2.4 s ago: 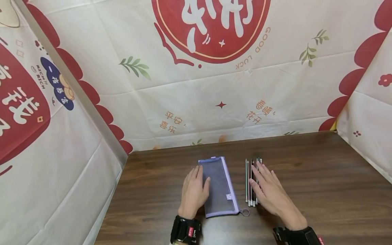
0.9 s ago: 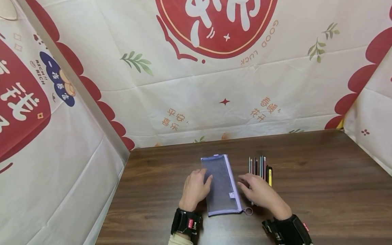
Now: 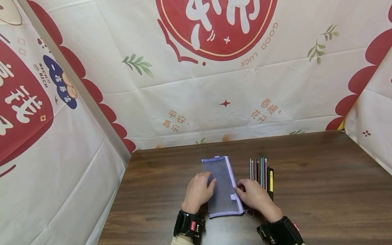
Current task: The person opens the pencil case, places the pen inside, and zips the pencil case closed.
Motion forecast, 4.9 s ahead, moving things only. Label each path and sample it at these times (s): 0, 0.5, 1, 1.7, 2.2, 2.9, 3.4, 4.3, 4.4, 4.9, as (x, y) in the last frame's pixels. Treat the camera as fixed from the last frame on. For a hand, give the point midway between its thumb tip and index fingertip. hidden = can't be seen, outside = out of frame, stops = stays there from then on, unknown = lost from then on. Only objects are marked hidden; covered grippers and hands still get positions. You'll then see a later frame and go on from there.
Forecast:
purple mesh pencil case: (222, 187) (221, 188) (227, 190) (229, 188) (227, 189) (226, 190) (225, 187) (224, 179) stops
left hand: (219, 177) (223, 177) (227, 175) (231, 177) (229, 180) (227, 182) (226, 179) (223, 176) stops
right hand: (242, 190) (241, 189) (245, 183) (241, 183) (238, 186) (239, 187) (245, 180) (279, 177) (280, 178) (281, 182)

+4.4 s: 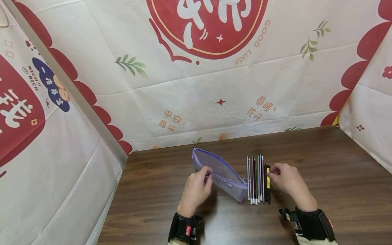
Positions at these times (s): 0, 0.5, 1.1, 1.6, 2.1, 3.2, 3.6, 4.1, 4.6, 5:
yellow and black pen: (268, 184) (268, 184) (267, 184) (267, 184) (266, 183) (266, 182) (266, 179) (262, 173) (254, 166) (245, 161)
right hand: (276, 175) (277, 179) (277, 183) (277, 184) (275, 185) (276, 182) (275, 180) (271, 173) (265, 168) (258, 163)

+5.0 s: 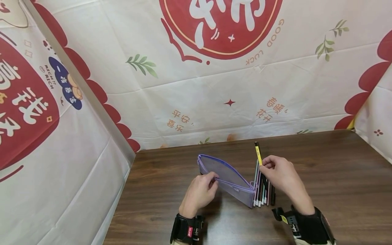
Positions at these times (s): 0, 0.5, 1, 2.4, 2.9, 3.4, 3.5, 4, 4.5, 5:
yellow and black pen: (261, 165) (259, 164) (255, 163) (248, 162) (242, 166) (241, 168) (240, 169) (239, 172) (239, 175) (238, 177)
right hand: (268, 166) (266, 164) (262, 164) (254, 164) (248, 168) (246, 170) (246, 171) (245, 174) stops

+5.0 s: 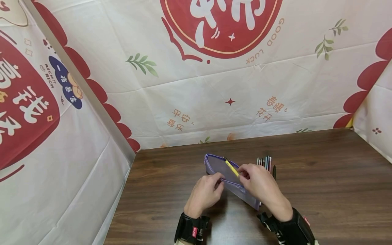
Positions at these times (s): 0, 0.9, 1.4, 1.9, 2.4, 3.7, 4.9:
yellow and black pen: (239, 176) (237, 194) stops
black pen: (274, 172) (274, 172) (274, 172) (274, 172) (274, 172) (276, 185) (276, 185)
right hand: (245, 176) (258, 166) (276, 164) (282, 167) (286, 168) (284, 180) (283, 181)

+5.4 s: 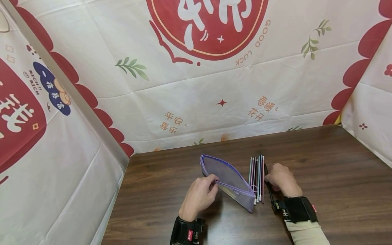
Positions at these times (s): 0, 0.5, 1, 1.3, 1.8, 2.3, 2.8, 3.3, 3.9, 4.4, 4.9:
black pen: (269, 184) (269, 184) (269, 184) (269, 184) (269, 182) (269, 179) (268, 178) (268, 177) (267, 175) (267, 171) (267, 168)
right hand: (275, 180) (276, 179) (276, 180) (276, 179) (276, 178) (276, 177) (275, 175) (274, 174) (273, 173) (273, 169) (272, 164)

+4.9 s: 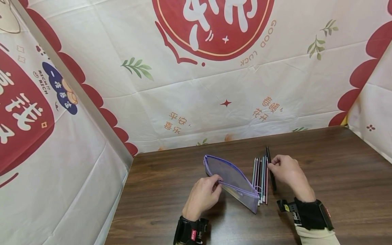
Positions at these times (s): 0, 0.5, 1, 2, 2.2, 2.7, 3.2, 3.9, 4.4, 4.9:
black pen: (271, 169) (271, 166) (270, 165) (269, 163) (269, 163) (267, 163) (264, 162) (258, 161) (252, 163) (248, 165)
right hand: (276, 165) (275, 164) (275, 162) (275, 161) (275, 161) (273, 160) (270, 160) (264, 161) (258, 163) (253, 165)

